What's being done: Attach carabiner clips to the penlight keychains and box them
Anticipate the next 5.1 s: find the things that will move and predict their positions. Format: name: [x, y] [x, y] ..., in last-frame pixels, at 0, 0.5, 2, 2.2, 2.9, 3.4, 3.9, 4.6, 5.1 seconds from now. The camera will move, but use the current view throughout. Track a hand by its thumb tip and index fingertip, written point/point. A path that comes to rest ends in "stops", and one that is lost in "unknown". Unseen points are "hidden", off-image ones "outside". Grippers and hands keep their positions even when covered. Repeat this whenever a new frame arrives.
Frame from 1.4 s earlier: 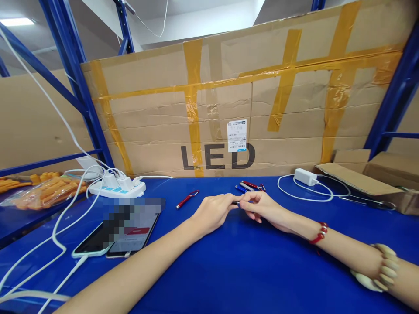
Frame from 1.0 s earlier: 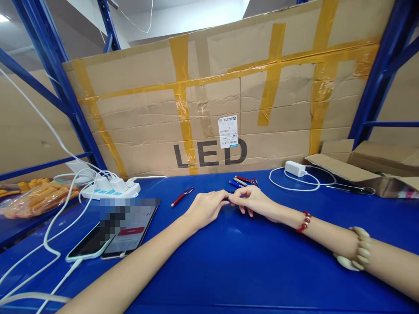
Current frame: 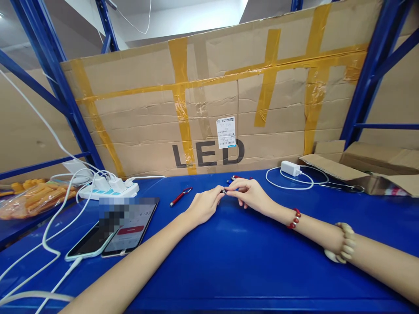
right hand: [227, 192]/[226, 192] [228, 196]/[231, 197] [227, 195]/[234, 201] [227, 193]/[235, 201] [226, 196]/[235, 202] [227, 193]/[235, 202] [227, 196]/[236, 203] [226, 195]/[235, 203] [226, 194]/[225, 191]

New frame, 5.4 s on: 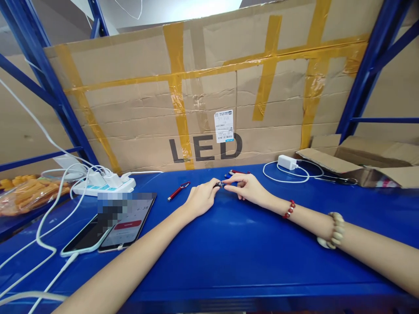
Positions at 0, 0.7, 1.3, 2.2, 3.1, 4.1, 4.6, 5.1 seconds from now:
black penlight keychain with metal clip: [218, 184] [222, 189] [221, 190] [218, 187] [221, 194] [219, 189] [219, 186] [218, 185]
left hand: [218, 187]/[221, 186] [222, 192]/[224, 192] [223, 193]/[228, 188] [219, 190]/[220, 186] [223, 197]/[224, 195] [222, 192]/[226, 188] [221, 189]/[225, 184] [220, 188]/[222, 186]
right hand: [226, 187]/[222, 184] [225, 191]/[227, 193] [224, 189]/[228, 195] [221, 187]/[222, 185] [225, 197]/[236, 197] [222, 187]/[233, 194] [222, 186]/[227, 189] [224, 187]/[224, 186]

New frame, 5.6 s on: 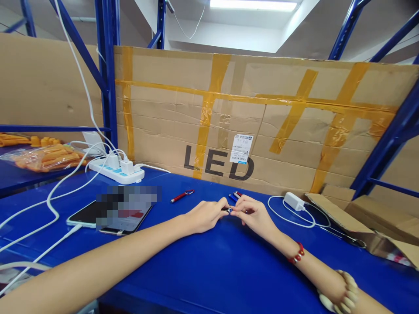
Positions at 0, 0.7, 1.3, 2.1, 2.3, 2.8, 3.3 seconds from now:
left hand: [225, 213]/[226, 212] [227, 211]/[227, 209] [228, 212]/[233, 206] [228, 212]/[231, 210] [227, 206]/[230, 204] [234, 208]/[233, 214] [231, 207]/[230, 209]
right hand: [231, 212]/[233, 215] [229, 210]/[234, 214] [229, 210]/[233, 214] [230, 208]/[235, 218] [231, 206]/[232, 210] [237, 208]/[236, 207] [233, 202]/[236, 213]

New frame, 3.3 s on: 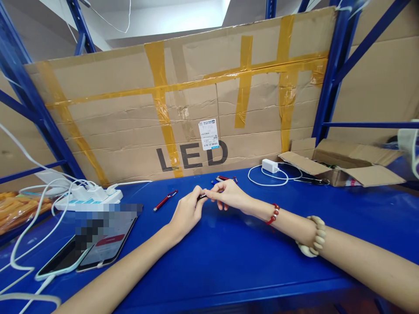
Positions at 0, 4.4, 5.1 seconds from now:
black penlight keychain with metal clip: [202, 196] [195, 204] [200, 192]
right hand: [203, 192]/[211, 200] [202, 197]/[201, 195] [201, 188]/[196, 189]

